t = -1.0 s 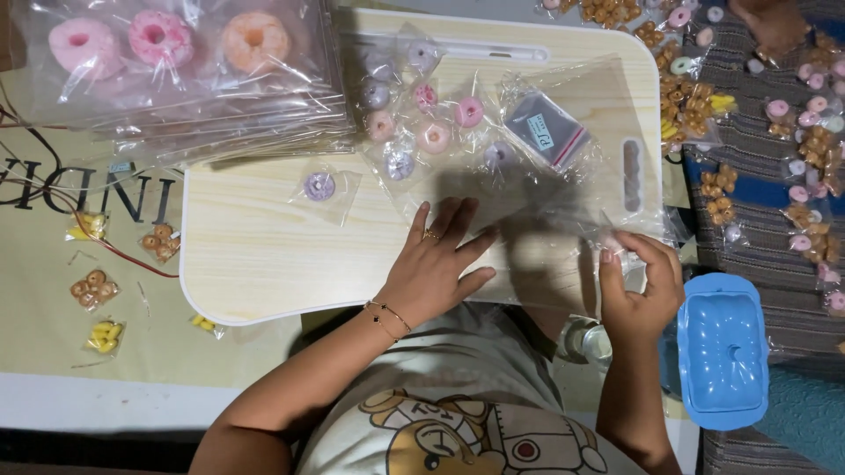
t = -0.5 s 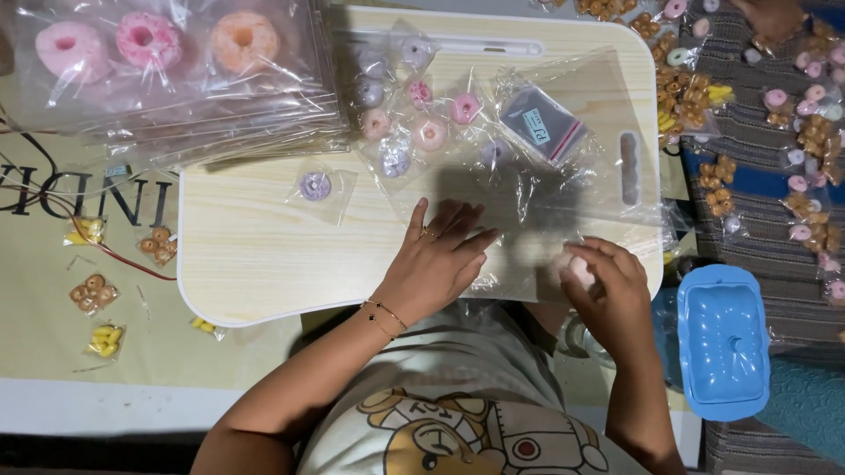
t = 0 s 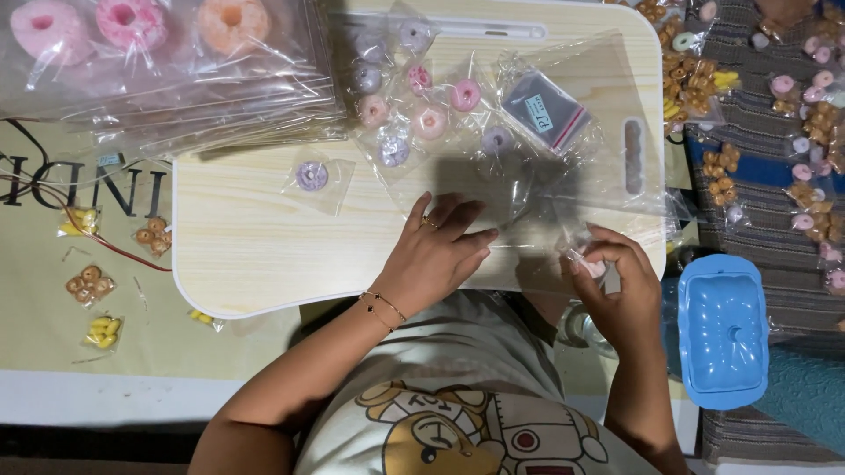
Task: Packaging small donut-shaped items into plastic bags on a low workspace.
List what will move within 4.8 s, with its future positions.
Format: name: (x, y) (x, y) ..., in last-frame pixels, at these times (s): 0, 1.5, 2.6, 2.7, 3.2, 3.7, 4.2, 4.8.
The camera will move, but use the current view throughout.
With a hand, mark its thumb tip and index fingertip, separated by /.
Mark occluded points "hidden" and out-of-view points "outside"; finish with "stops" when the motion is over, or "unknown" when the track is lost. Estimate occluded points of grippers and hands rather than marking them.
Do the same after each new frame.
pale pink mini donut in clear wrapper: (589, 265) hidden (465, 194) (464, 188) (458, 189) (461, 179) (464, 166) (462, 159)
left hand: (488, 250)/(495, 234) (491, 255)/(500, 229) (444, 229)/(432, 180) (444, 230)/(432, 180) (444, 230)/(431, 178) (425, 232)/(429, 174) (441, 229)/(428, 179) (439, 227)/(420, 170)
right hand: (573, 260)/(587, 260) (484, 255)/(489, 230) (469, 231)/(491, 209) (462, 221)/(493, 197) (463, 250)/(453, 212) (455, 222)/(456, 186) (454, 230)/(465, 169) (457, 229)/(464, 176)

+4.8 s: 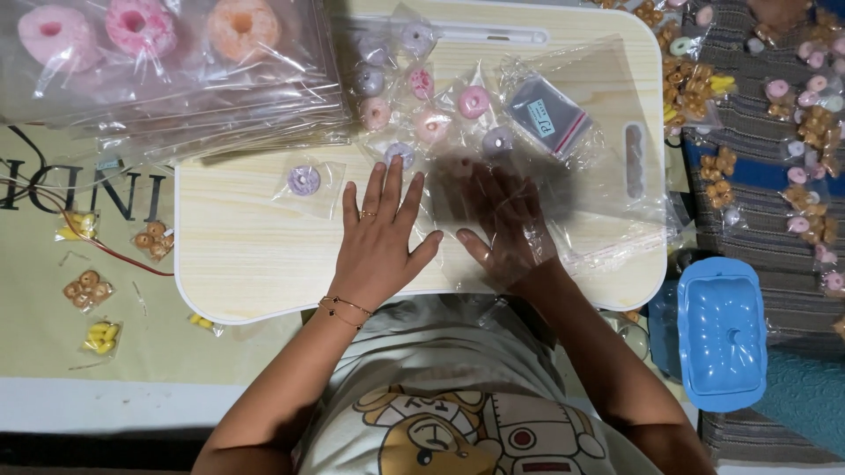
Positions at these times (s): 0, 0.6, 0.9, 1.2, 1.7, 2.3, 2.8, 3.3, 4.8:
right hand: (458, 235)/(465, 183) (467, 227)/(477, 183) (462, 228)/(464, 181) (463, 228)/(463, 177) (462, 226)/(464, 174) (456, 227)/(456, 179) (459, 224)/(459, 178) (460, 227)/(460, 178) (597, 213)/(586, 248)

